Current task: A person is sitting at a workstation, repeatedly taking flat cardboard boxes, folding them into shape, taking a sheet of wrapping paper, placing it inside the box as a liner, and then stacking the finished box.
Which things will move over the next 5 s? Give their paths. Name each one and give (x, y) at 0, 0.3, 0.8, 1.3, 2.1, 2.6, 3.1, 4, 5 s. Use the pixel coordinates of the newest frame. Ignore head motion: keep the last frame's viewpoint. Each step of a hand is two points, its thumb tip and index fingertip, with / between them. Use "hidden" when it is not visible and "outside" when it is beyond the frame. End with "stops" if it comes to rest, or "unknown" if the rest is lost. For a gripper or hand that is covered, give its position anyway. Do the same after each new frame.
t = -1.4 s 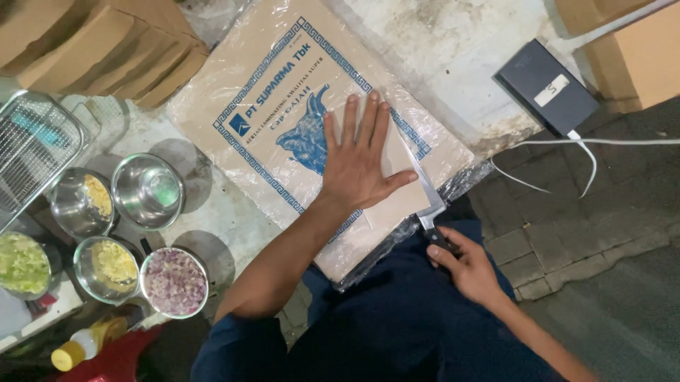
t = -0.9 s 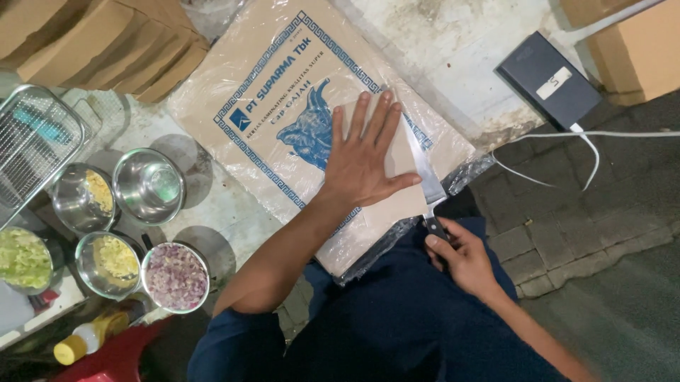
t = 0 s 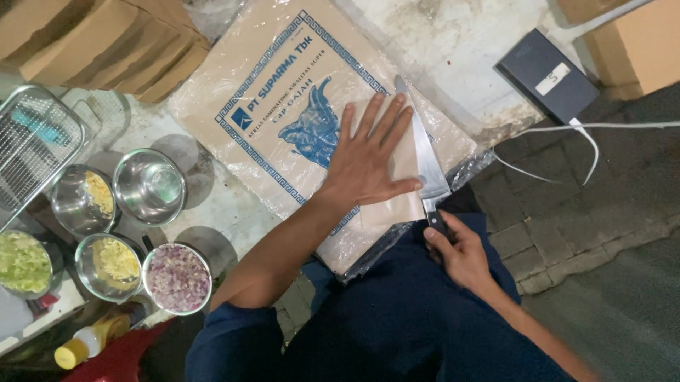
large kitchen knife with black handle: (426, 164) (478, 159) (459, 83) (450, 57) (469, 98) (468, 166) (488, 189) (446, 187) (472, 243)
folded brown wrapping paper: (391, 172) (394, 174) (379, 173) (336, 141) (330, 163) (332, 163) (332, 148) (313, 157) (333, 145)
left hand: (426, 186)/(413, 112) (425, 186)/(408, 111) (361, 147)/(359, 87) (277, 123)/(278, 117) (397, 211)/(386, 194) (319, 175)/(264, 135) (309, 142)/(263, 113) (283, 182)/(260, 171) (337, 219)/(333, 167)
right hand: (431, 234)/(429, 217) (456, 230)/(456, 216) (483, 158)/(493, 119) (469, 139)/(472, 100) (494, 190)/(493, 156) (500, 235)/(488, 209) (531, 247)/(522, 226) (498, 246)/(485, 221) (532, 287)/(510, 263)

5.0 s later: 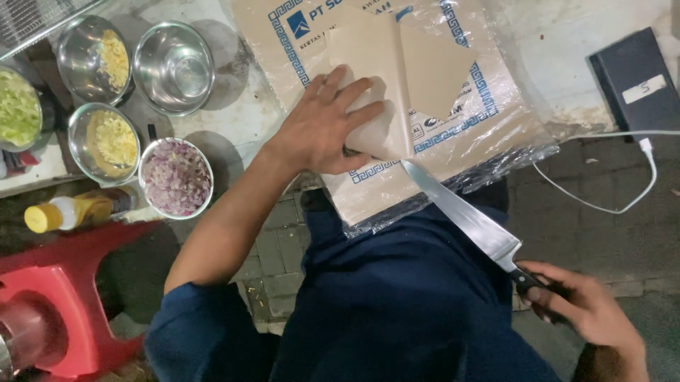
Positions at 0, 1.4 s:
large kitchen knife with black handle: (483, 233) (441, 164)
left hand: (368, 163)/(382, 105) (440, 123)/(434, 106)
right hand: (533, 290)/(515, 263) (462, 232)/(454, 209)

